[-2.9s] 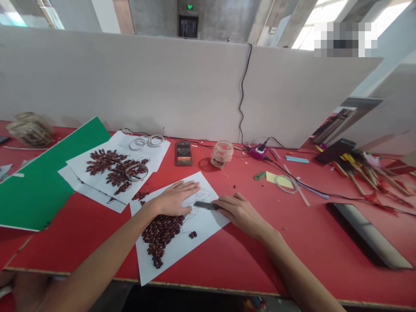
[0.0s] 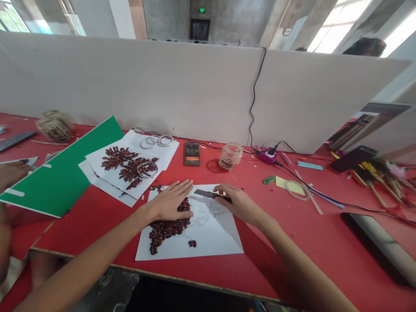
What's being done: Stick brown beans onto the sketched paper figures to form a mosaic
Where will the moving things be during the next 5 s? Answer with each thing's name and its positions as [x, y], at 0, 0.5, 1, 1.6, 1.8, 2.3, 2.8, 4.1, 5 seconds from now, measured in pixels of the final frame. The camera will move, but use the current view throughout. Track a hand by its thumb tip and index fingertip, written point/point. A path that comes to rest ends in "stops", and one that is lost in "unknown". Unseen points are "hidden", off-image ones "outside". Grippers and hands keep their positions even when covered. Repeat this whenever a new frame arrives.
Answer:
right hand: [219, 196]/[215, 192] [214, 194]/[209, 192] [219, 196]/[208, 193] [223, 196]/[209, 195] [223, 196]/[210, 194] [221, 195]/[209, 195] [220, 194]/[209, 194] [222, 202]/[211, 202] [222, 200]/[212, 200]

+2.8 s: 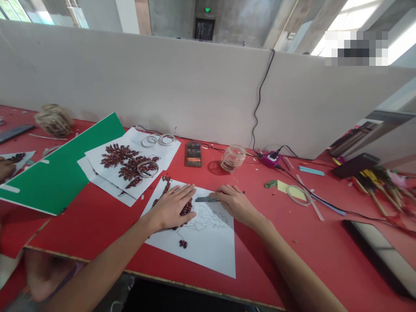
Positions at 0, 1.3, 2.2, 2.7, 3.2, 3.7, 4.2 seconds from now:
left hand: [195, 213]/[198, 189] [194, 214]/[196, 209] stops
right hand: [222, 197]/[210, 196] [223, 205]/[213, 204] [223, 202]/[213, 202] stops

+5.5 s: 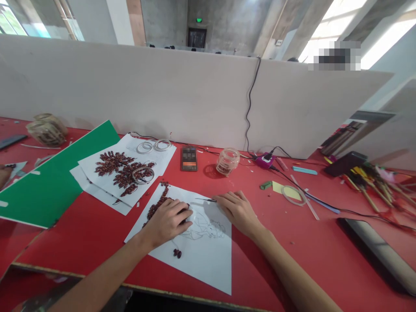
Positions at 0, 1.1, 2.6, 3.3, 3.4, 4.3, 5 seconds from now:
sketched paper sheet with partial bean mosaic: [185, 231] [185, 231] [185, 231] [185, 231] [185, 231] [185, 231] [187, 221]
left hand: [191, 220]/[192, 215] [191, 221]/[194, 217] [189, 208]/[190, 216] [191, 215]/[190, 223] [174, 232]/[173, 237] [123, 265]/[130, 258] [188, 202]/[193, 192]

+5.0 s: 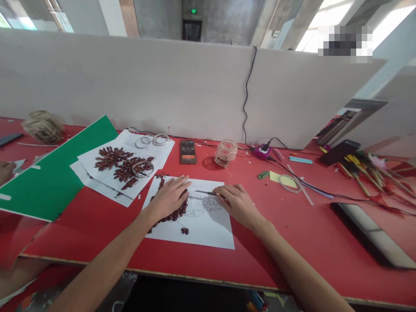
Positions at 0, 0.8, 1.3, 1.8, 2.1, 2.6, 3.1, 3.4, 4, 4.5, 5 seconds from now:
yellow utility knife: [218, 195] [217, 202] [214, 196] [213, 193] [215, 192] [218, 191] [218, 192] [218, 196] [214, 207] [212, 207] [211, 204]
left hand: [188, 192]/[193, 183] [185, 197]/[196, 196] [185, 197]/[198, 196] [187, 194]/[197, 186] [186, 192]/[193, 189] [193, 202]/[193, 209] [192, 196]/[193, 198] [189, 205]/[196, 192] stops
right hand: [218, 195]/[214, 193] [220, 204]/[207, 203] [216, 195]/[205, 193] [211, 191]/[203, 191] [213, 191]/[206, 189] [216, 189]/[212, 190] [217, 190]/[214, 191] [221, 198]/[215, 195] [218, 208]/[204, 207] [214, 206]/[205, 207] [209, 197]/[212, 201]

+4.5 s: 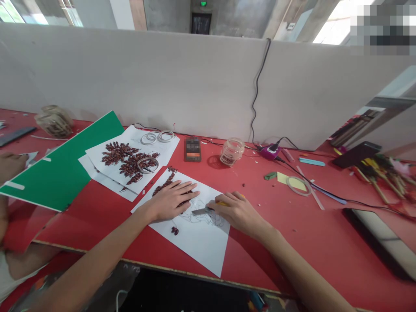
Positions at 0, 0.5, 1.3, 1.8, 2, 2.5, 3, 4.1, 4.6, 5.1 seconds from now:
yellow utility knife: [216, 206] [215, 203] [221, 190] [221, 190] [227, 196] [216, 210] stops
left hand: [191, 204]/[201, 193] [191, 204]/[201, 193] [192, 207]/[192, 213] [191, 205]/[191, 208] [189, 203]/[196, 194] [192, 203]/[198, 190] stops
right hand: [218, 206]/[208, 205] [213, 196]/[216, 200] [224, 189]/[222, 190] [222, 192]/[218, 189] [229, 198]/[221, 194] [220, 211]/[211, 207] [219, 209]/[211, 206] [222, 207]/[211, 207] stops

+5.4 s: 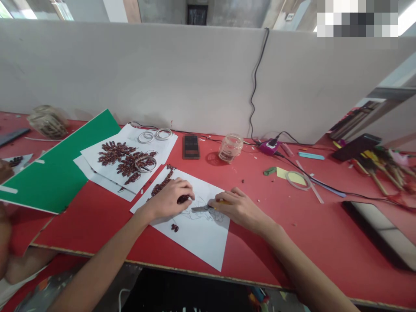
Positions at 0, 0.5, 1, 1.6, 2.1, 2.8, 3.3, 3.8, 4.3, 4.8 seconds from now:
left hand: [192, 200]/[194, 201] [193, 202]/[189, 208] [191, 203]/[188, 207] [191, 198]/[193, 202] [192, 203]/[197, 198] stops

